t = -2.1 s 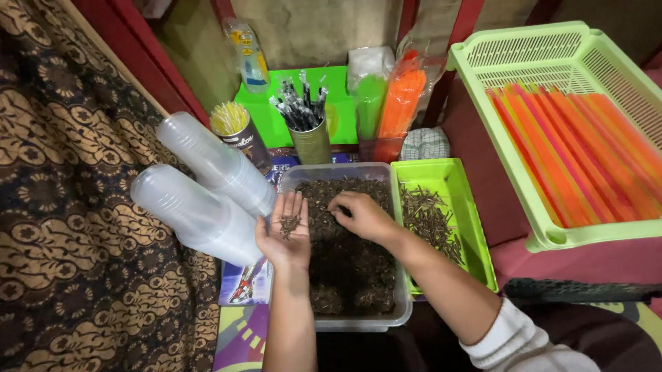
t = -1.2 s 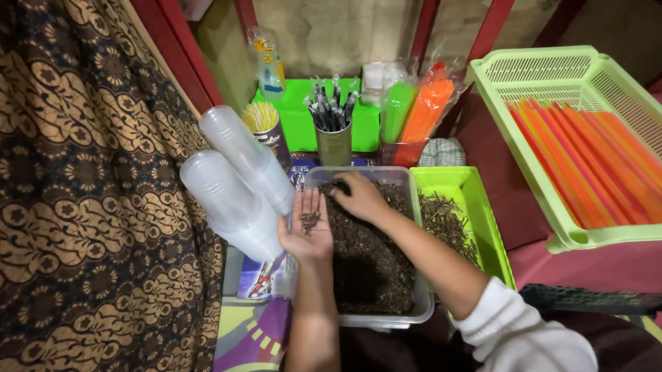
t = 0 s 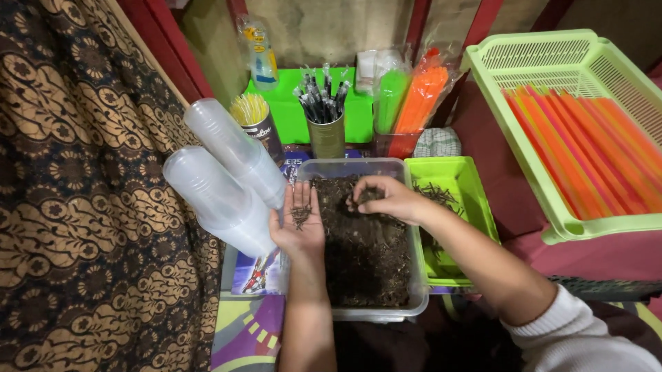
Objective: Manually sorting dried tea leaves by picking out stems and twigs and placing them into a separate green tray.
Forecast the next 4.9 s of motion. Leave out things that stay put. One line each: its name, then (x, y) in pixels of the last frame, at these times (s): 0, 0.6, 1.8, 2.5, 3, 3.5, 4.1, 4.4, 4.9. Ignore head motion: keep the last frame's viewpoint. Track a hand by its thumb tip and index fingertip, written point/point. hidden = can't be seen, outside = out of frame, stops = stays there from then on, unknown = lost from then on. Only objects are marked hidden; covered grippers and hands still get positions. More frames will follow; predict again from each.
right hand: (358, 209)/(354, 201) (344, 187)/(337, 185) (356, 233)/(346, 232) (353, 279)/(334, 231) (326, 252)/(331, 242) (359, 217)/(351, 215) (380, 242)/(376, 244) (377, 243)/(376, 240) (374, 245)/(374, 242)

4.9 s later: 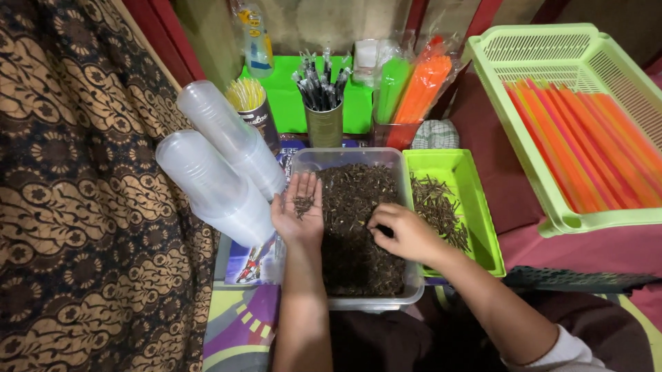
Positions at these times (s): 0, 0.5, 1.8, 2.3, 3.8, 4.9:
handful of brown tea stems: (302, 205) (302, 205) (333, 220) (363, 229) (441, 201) hidden
left hand: (275, 194)/(294, 175) (274, 193)/(295, 176) (315, 206)/(328, 187) (330, 205)/(342, 184) (439, 256)/(423, 222) (378, 246)/(372, 226)
right hand: (375, 233)/(374, 230) (378, 238)/(366, 242) (356, 214)/(353, 211) (372, 205)/(352, 191) (447, 238)/(433, 220) (397, 245)/(384, 234)

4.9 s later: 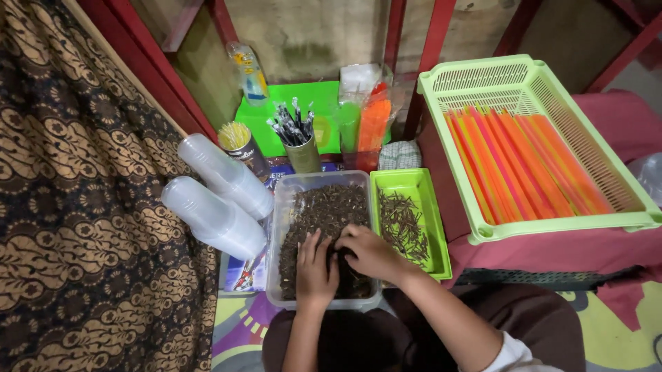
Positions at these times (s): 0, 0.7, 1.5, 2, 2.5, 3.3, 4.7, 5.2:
left hand: (334, 258)/(329, 240) (315, 255)/(315, 239) (299, 257)/(302, 250) (291, 265)/(305, 251) (299, 265)/(303, 255) (298, 266)/(300, 261) (339, 249)/(338, 249) (332, 226)/(335, 224)
right hand: (350, 256)/(338, 247) (339, 233)/(332, 229) (345, 225)/(340, 221) (328, 277)/(311, 247) (319, 227)/(316, 220) (315, 233)/(309, 228) (344, 246)/(338, 243) (364, 249)/(362, 248)

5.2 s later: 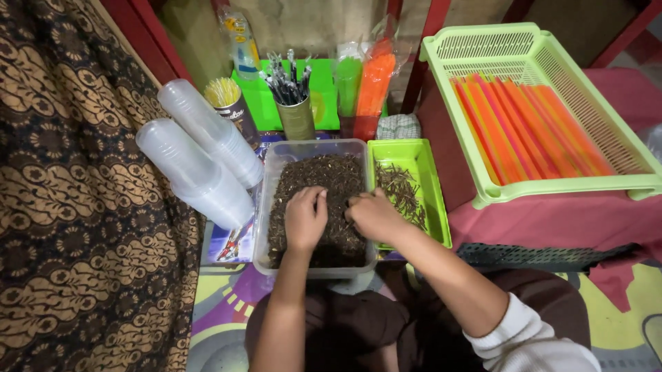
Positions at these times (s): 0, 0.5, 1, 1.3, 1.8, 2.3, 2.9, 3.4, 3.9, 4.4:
small pinch of brown tea stems: hidden (326, 193) (325, 194) (324, 194) (323, 191) (311, 197) (290, 202) (305, 206) stops
left hand: (323, 194)/(326, 193) (318, 192)/(323, 190) (322, 194)/(324, 190) (320, 192)/(323, 188) (319, 191)/(326, 186) (306, 188)/(317, 184) (277, 187)/(285, 185) (301, 192)/(310, 188) (299, 191)/(307, 187) (296, 188)/(304, 184)
right hand: (357, 223)/(355, 223) (334, 198)/(332, 193) (331, 196)/(326, 188) (329, 197)/(325, 189) (329, 197)/(324, 192) (326, 200)/(316, 198) (334, 193)/(323, 189) (320, 208)/(314, 207) stops

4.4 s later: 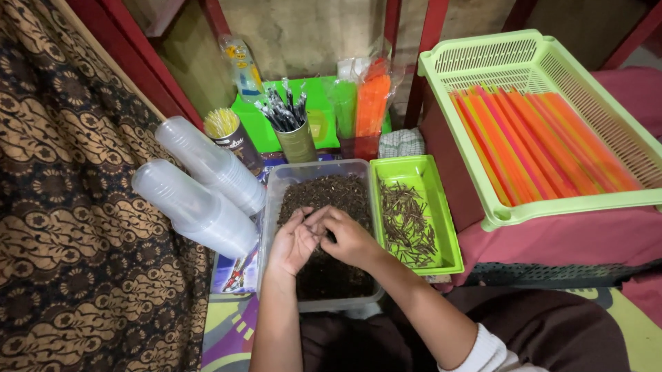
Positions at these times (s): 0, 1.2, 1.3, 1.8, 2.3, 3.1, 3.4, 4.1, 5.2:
small pinch of brown tea stems: (308, 227) (322, 230) (319, 230) (299, 230) (288, 230) (285, 229) (291, 231) stops
left hand: (300, 214)/(308, 209) (325, 221)/(327, 222) (324, 222)/(326, 224) (285, 215)/(296, 205) (287, 223)/(276, 204) (257, 215)/(274, 202) (272, 214)/(287, 204) (284, 216)/(288, 203) (279, 216)/(287, 205)
right hand: (321, 239)/(322, 235) (329, 225)/(320, 217) (329, 227)/(320, 218) (324, 231)/(313, 232) (352, 229)/(346, 231) (340, 238)/(337, 234) (325, 232)/(322, 226) (330, 218)/(325, 216) (340, 242)/(337, 238)

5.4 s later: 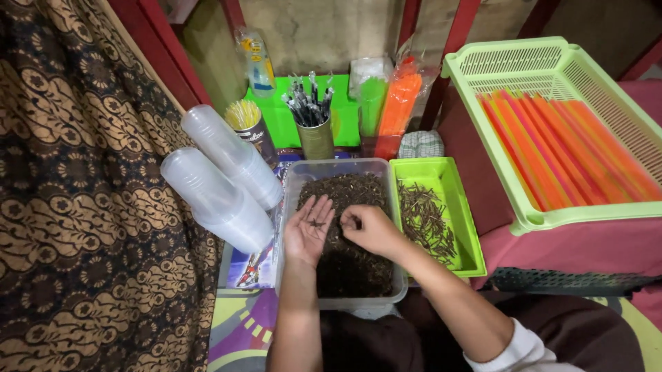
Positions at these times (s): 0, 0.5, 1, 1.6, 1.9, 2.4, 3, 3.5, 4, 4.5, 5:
left hand: (303, 208)/(312, 197) (300, 208)/(310, 198) (286, 209)/(300, 197) (284, 210)/(300, 199) (284, 212)/(300, 200) (284, 208)/(300, 196) (286, 206)/(303, 195) stops
right hand: (347, 231)/(344, 226) (344, 199)/(339, 194) (376, 224)/(364, 222) (346, 228)/(341, 226) (355, 215)/(346, 212) (362, 227)/(357, 222) (365, 226)/(361, 223) (366, 226)/(363, 223) (371, 226)/(363, 224) (371, 224)/(363, 224) (375, 217)/(359, 212)

